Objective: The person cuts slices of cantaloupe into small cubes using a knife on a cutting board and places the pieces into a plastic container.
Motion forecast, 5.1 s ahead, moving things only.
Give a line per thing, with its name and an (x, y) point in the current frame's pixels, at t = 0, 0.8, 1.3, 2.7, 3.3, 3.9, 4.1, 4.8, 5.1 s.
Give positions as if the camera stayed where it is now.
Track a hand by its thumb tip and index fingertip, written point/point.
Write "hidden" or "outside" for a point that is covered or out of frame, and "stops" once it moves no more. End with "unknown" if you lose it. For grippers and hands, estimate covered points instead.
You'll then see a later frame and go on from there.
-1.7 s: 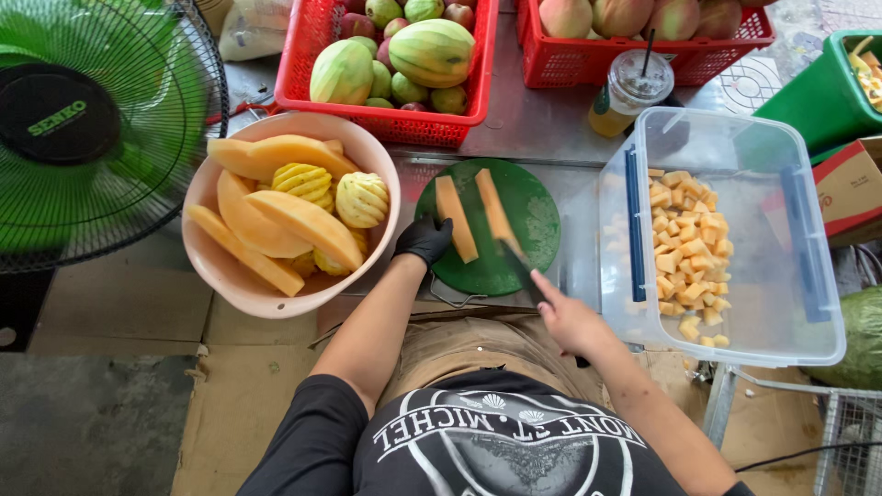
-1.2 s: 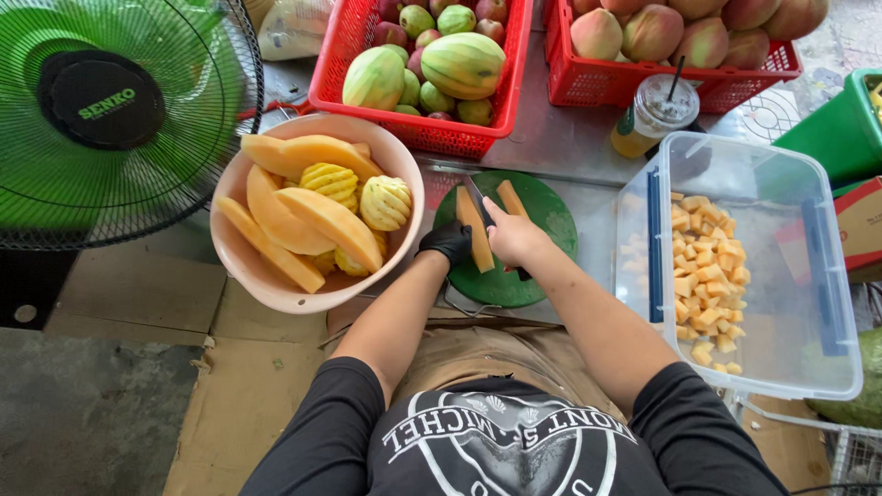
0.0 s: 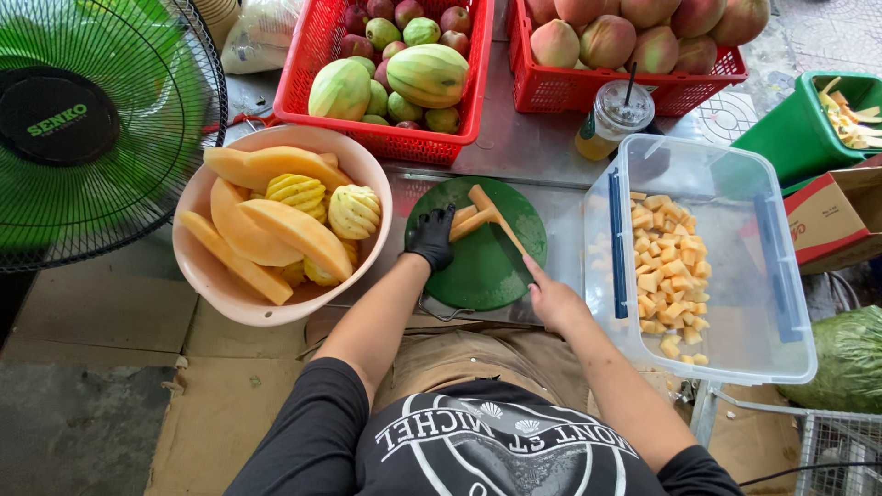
black-handled kitchen knife: (524, 259) (512, 252) (492, 248) (461, 260) (453, 272) (494, 281) (482, 284) (466, 294) (563, 282)
thick cantaloupe slice: (466, 222) (474, 240) (470, 233) (463, 239) (462, 237) (467, 230) (466, 228) (456, 234) (545, 210)
long cantaloupe strip: (498, 220) (546, 212) stops
left hand: (447, 243)/(452, 205) (470, 251)/(471, 221) (461, 247)/(456, 220) (431, 266)/(422, 246) (430, 264)/(417, 245) (456, 239)/(436, 217) (474, 246)/(453, 210) (463, 243)/(454, 227) (577, 219)/(578, 194)
right hand: (533, 288)/(527, 255) (518, 279)/(514, 241) (505, 279)/(495, 241) (479, 287)/(464, 249) (473, 299)/(457, 261) (497, 298)/(499, 268) (478, 292)/(483, 259) (462, 298)/(461, 265) (557, 288)/(565, 246)

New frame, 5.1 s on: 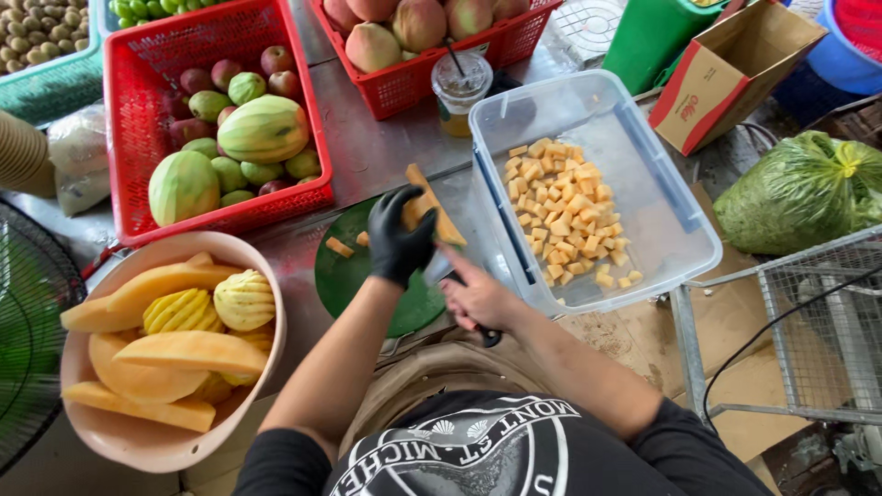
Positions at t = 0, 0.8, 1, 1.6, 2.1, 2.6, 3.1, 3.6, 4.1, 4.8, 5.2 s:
black-handled kitchen knife: (449, 278) (475, 303) (463, 298) (411, 297) (560, 254) (606, 292) (594, 301) (598, 300) (601, 299) (593, 304) (449, 287)
thick cantaloupe slice: (413, 212) (386, 242) (384, 248) (381, 250) (543, 158) hidden hidden hidden hidden hidden hidden
long cantaloupe strip: (433, 204) (433, 204) (433, 204) (433, 204) (433, 204) (433, 204) (433, 204) (433, 204) (433, 204) (419, 227) (383, 269)
left hand: (433, 214)/(421, 191) (338, 238)/(313, 227) (371, 243)/(335, 222) (396, 250)/(388, 236) (558, 158)/(551, 139) (428, 237)/(423, 220) (422, 239)/(423, 231) (425, 250)/(428, 241) (421, 272)/(426, 260) (422, 231)/(425, 226) (372, 284)/(374, 261)
right hand: (444, 288)/(438, 243) (490, 315)/(481, 283) (465, 309)/(463, 282) (407, 300)/(401, 272) (569, 264)/(573, 219) (623, 312)/(618, 267) (605, 323)/(605, 274) (607, 321)/(613, 274) (609, 318)/(615, 272) (599, 331)/(607, 277) (463, 312)/(449, 272)

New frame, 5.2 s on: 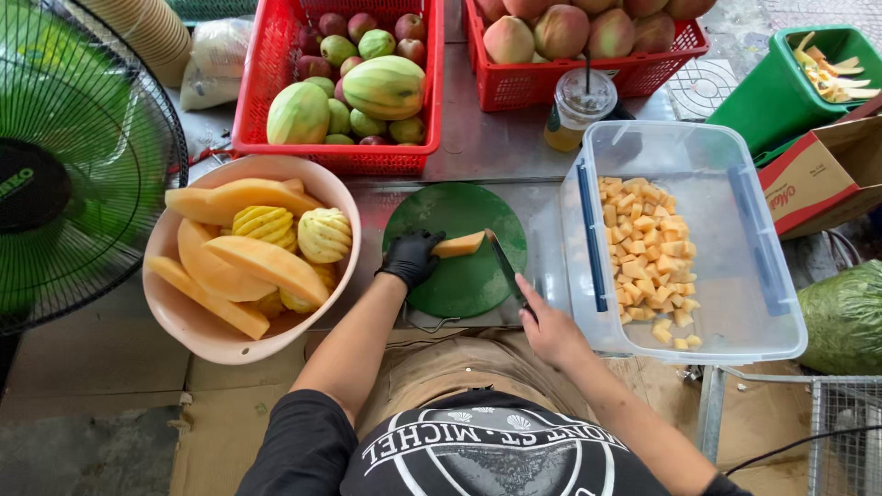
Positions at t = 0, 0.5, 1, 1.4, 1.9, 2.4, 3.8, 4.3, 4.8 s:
black-handled kitchen knife: (515, 285) (492, 243) (481, 259) (474, 252) (459, 267) (439, 275) (484, 294) (459, 279) (751, 284)
long cantaloupe strip: (449, 248) (450, 246) (442, 247) (447, 247) (448, 245) (448, 245) (455, 237) (459, 234) (660, 177)
left hand: (434, 258)/(443, 238) (427, 264)/(431, 239) (407, 270)/(404, 248) (408, 273)/(400, 252) (409, 275)/(401, 256) (410, 278)/(401, 260) (450, 250)/(426, 218) (447, 230)/(445, 216) (691, 174)/(691, 162)
right hand: (521, 313)/(521, 272) (503, 279)/(495, 242) (495, 285)/(483, 248) (486, 285)/(476, 247) (478, 295)/(462, 258) (462, 302)/(445, 264) (485, 306)/(484, 274) (451, 285)/(453, 251) (739, 297)/(794, 273)

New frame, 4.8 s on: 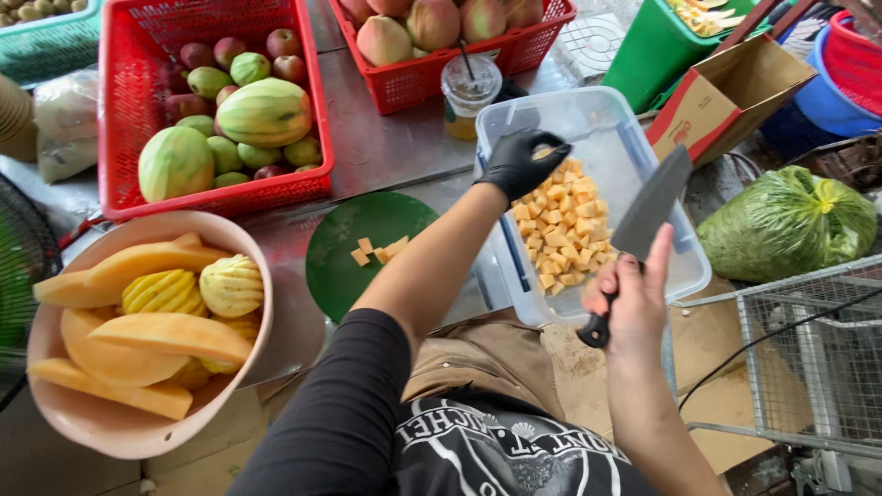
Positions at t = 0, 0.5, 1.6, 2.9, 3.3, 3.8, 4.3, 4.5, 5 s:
black-handled kitchen knife: (635, 244) (447, 283) (645, 224) (449, 263) (428, 257) (386, 224) (401, 259) (429, 312) (399, 265)
long cantaloupe strip: (543, 153) (376, 251) hidden hidden hidden hidden hidden hidden hidden
curved cantaloupe wedge: (171, 335) (171, 335) (171, 335) (259, 244) (385, 242) (387, 242) (384, 239) (367, 241) (355, 254)
thin tapered cantaloupe strip: hidden hidden hidden hidden hidden hidden hidden (293, 261) (308, 247)
left hand: (565, 148)/(563, 135) (377, 240)/(349, 214) (541, 175)/(536, 156) (249, 245)/(231, 213) (383, 234)/(360, 231) (379, 238)/(355, 218) (377, 237)/(353, 215) (364, 243)/(344, 222) (356, 258)/(336, 249)
right hand: (626, 259)/(668, 223) (446, 286)/(449, 258) (645, 239)/(674, 206) (458, 282)/(460, 232) (435, 272)/(428, 232) (393, 229)/(378, 200) (410, 266)/(391, 237) (442, 321)/(421, 286) (418, 283)/(399, 247)

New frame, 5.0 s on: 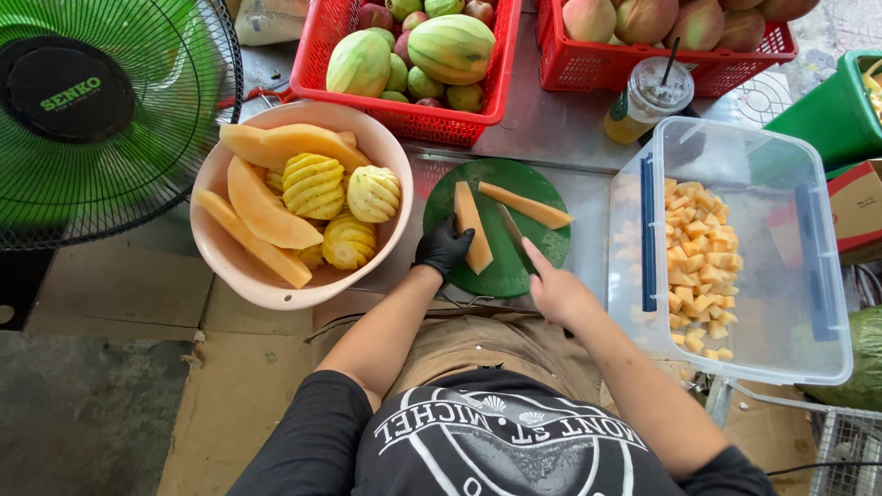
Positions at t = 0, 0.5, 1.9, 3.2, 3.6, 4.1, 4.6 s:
black-handled kitchen knife: (525, 256) (490, 215) (540, 256) (511, 255) (502, 254) (497, 248) (494, 250)
curved cantaloupe wedge: (471, 227) (472, 233) (495, 236) stops
left hand: (473, 232)/(455, 216) (471, 234)/(458, 220) (483, 252)/(488, 220) (478, 261)/(473, 234) (477, 255)/(470, 227) (471, 258)/(466, 231) (470, 258)/(464, 232)
right hand: (539, 280)/(532, 239) (496, 219)/(482, 187) (552, 290)/(545, 251) (525, 273)/(516, 236) (516, 282)/(507, 244) stops

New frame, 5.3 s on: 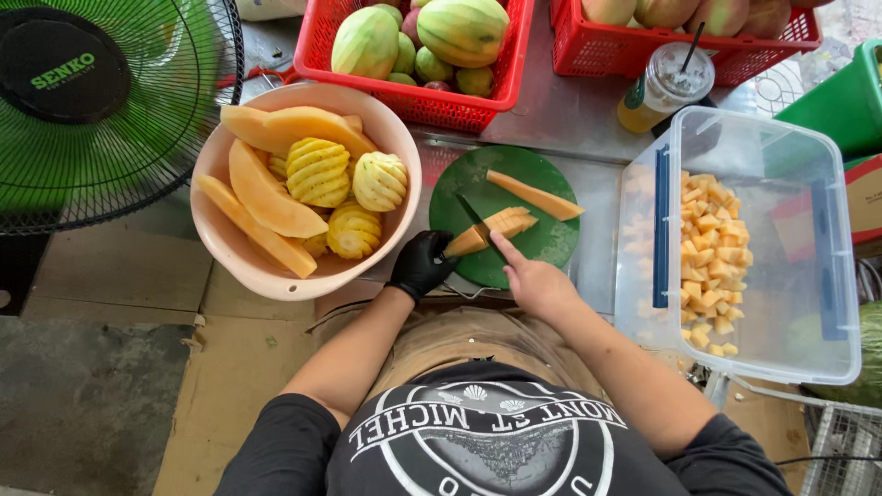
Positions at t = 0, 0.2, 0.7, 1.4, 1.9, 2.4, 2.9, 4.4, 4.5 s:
black-handled kitchen knife: (488, 237) (481, 248) (475, 249) (551, 307) (495, 273) (593, 252) (761, 334) (821, 415) (831, 418)
curved cantaloupe wedge: (492, 230) (490, 231) (490, 233) (495, 229) (515, 223) (630, 187) (615, 229) stops
left hand: (457, 259)/(450, 236) (452, 254)/(445, 238) (454, 265)/(447, 249) (452, 232)/(447, 214) (501, 235)/(494, 214) (618, 200)/(620, 176) (606, 181)/(607, 170) (768, 279)/(781, 247) (728, 253)/(739, 229)
right hand: (508, 273)/(496, 232) (503, 281)/(490, 241) (496, 277)/(482, 238) (561, 318)/(550, 279) (499, 277)/(494, 248) (593, 264)/(602, 221) (760, 370)/(798, 326) (803, 425)/(828, 379) (806, 439)/(837, 394)

